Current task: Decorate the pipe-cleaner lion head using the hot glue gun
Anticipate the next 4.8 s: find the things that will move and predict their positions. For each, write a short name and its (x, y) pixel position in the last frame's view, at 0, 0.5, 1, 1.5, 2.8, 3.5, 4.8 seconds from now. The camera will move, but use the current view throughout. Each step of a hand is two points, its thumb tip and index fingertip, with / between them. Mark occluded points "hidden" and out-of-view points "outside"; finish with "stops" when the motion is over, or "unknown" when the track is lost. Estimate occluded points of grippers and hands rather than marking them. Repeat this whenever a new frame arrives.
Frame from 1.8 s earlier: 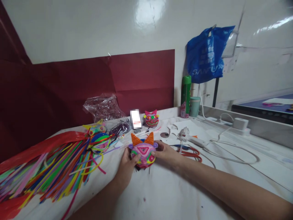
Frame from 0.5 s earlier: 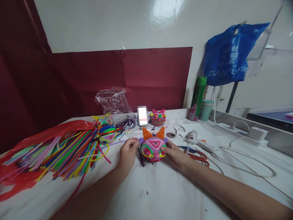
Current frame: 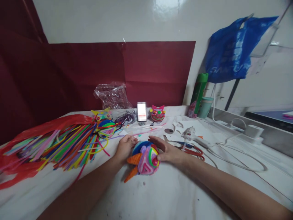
pipe-cleaner lion head with orange ears: (146, 158) (146, 159) (154, 134) (136, 143) (131, 156) (136, 150) (138, 146)
left hand: (137, 136)/(136, 140) (133, 135)/(132, 140) (107, 134)/(104, 139) (119, 148)/(119, 147) (117, 149)/(114, 155) (104, 139)/(104, 143) unknown
right hand: (157, 159)/(149, 138) (153, 166)/(145, 143) (163, 128)/(156, 131) (141, 142)/(141, 134) (133, 159)/(140, 143) (141, 144)/(141, 142) (144, 140)/(144, 140)

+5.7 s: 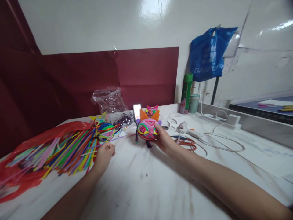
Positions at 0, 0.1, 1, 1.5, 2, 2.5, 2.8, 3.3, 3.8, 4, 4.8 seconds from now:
pipe-cleaner lion head with orange ears: (148, 128) (147, 129) (142, 137) (137, 144) (145, 132) (142, 138) (134, 148) (129, 148) (131, 146) (130, 147) (126, 148)
left hand: (115, 147)/(112, 151) (116, 146)/(113, 150) (122, 150)/(122, 153) (125, 152)/(127, 155) (116, 147)/(114, 151) (123, 149)/(120, 144) (129, 149)/(130, 144) (120, 145)/(126, 142) (125, 146)/(127, 144) (127, 149)/(125, 143) (124, 149)/(120, 144)
right hand: (154, 123)/(150, 125) (154, 123)/(150, 125) (148, 130)/(142, 134) (143, 137)/(136, 141) (152, 126)/(145, 129) (148, 129)/(141, 136) (142, 136)/(136, 147) (143, 136)/(148, 141) (136, 152)/(138, 139) (136, 154)/(138, 141) (178, 126)/(179, 123)

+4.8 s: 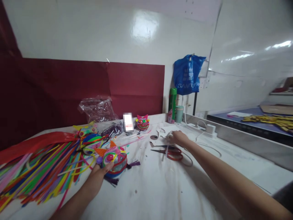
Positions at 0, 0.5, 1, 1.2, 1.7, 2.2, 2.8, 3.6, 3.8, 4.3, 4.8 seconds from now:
white hot glue gun: (171, 137) (174, 134) (146, 147) (138, 165) (133, 177) (134, 179) stops
left hand: (112, 163)/(108, 157) (112, 160)/(108, 153) (107, 156)/(106, 153) (106, 155)/(107, 153) (110, 157)/(108, 152) stops
right hand: (167, 136)/(167, 133) (175, 138)/(176, 137) (146, 154)/(142, 158) (141, 174)/(139, 175) (138, 185)/(136, 184) (139, 187)/(135, 184) (139, 187)/(136, 188) (139, 186)/(136, 187) (139, 188)/(136, 187) (139, 188)/(136, 189) (141, 188)/(136, 186)

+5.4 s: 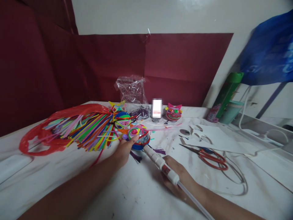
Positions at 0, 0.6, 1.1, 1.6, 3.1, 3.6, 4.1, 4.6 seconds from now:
right hand: (165, 172)/(162, 176) (163, 173)/(159, 171) (163, 173)/(160, 173) (165, 174)/(162, 176) (164, 172)/(160, 171) (164, 171)/(162, 174) (163, 170)/(161, 170) (163, 170)/(160, 171)

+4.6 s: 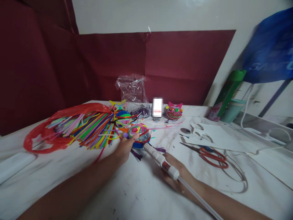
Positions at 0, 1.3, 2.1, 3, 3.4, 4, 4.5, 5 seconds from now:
right hand: (163, 168)/(161, 169) (154, 166)/(159, 170) (165, 169)/(162, 170) (163, 170)/(160, 170) (164, 169)/(163, 170) (166, 168)/(164, 171) (163, 168)/(163, 171) (162, 169)/(159, 169)

